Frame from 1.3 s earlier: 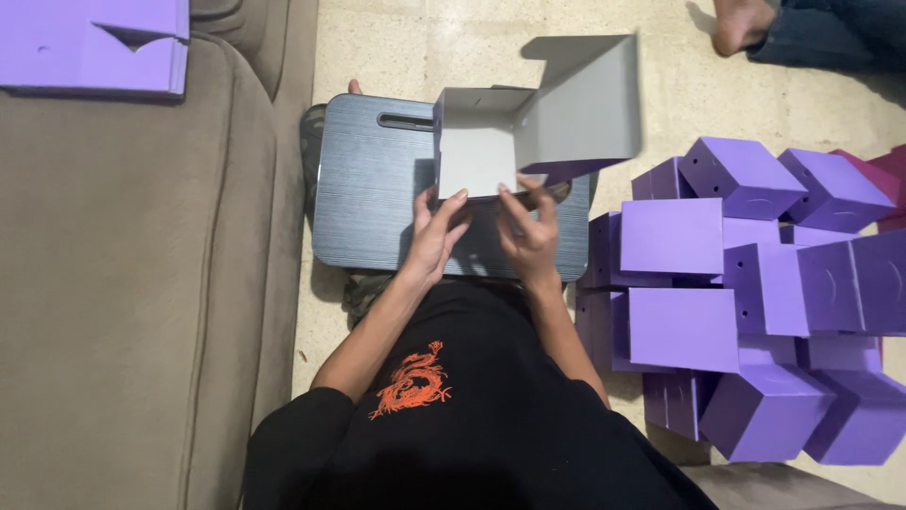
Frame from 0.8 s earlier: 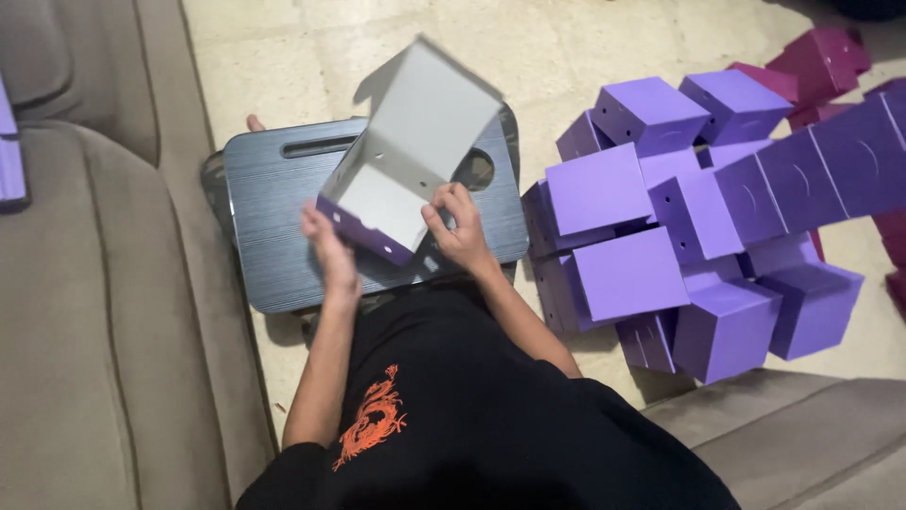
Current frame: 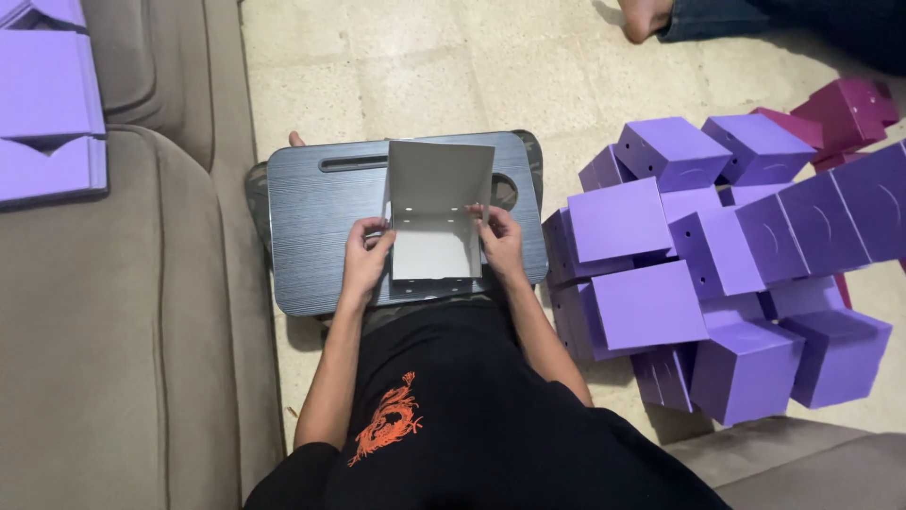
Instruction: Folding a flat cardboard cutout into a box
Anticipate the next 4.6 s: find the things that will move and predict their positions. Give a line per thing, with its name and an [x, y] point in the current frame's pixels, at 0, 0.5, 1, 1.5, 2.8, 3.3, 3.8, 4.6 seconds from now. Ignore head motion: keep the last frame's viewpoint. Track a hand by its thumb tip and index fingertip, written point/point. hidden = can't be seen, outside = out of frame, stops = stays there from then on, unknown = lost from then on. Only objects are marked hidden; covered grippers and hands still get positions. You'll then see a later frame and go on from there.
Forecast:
right hand: [473, 220]/[473, 209] [489, 219]/[496, 206] [490, 211]/[498, 185] [494, 219]/[500, 198] [492, 223]/[497, 202] stops

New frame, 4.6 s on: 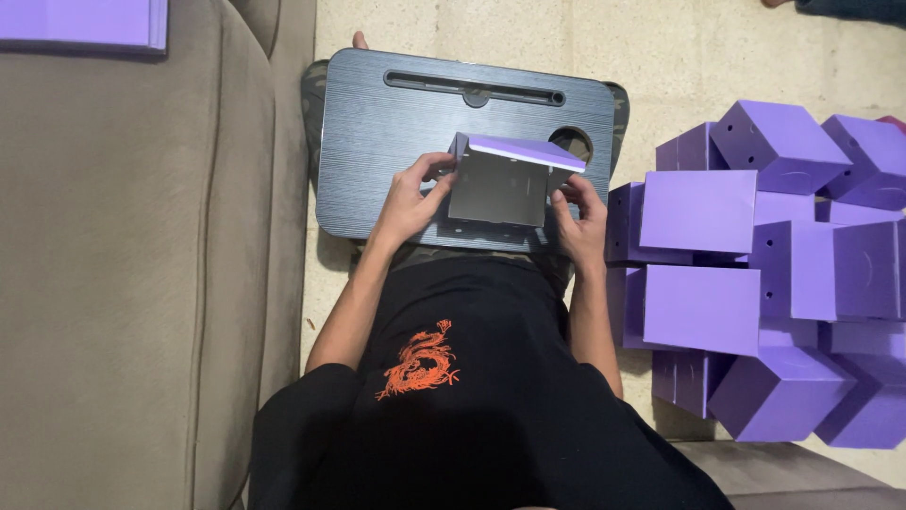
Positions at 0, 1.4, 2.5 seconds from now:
purple cardboard box with hinged lid: [507, 181] [507, 163] [499, 153]
left hand: [455, 178]/[455, 159] [467, 192]/[470, 176] [460, 194]/[466, 187]
right hand: [555, 192]/[562, 172] [557, 186]/[564, 172] [543, 189]/[539, 184]

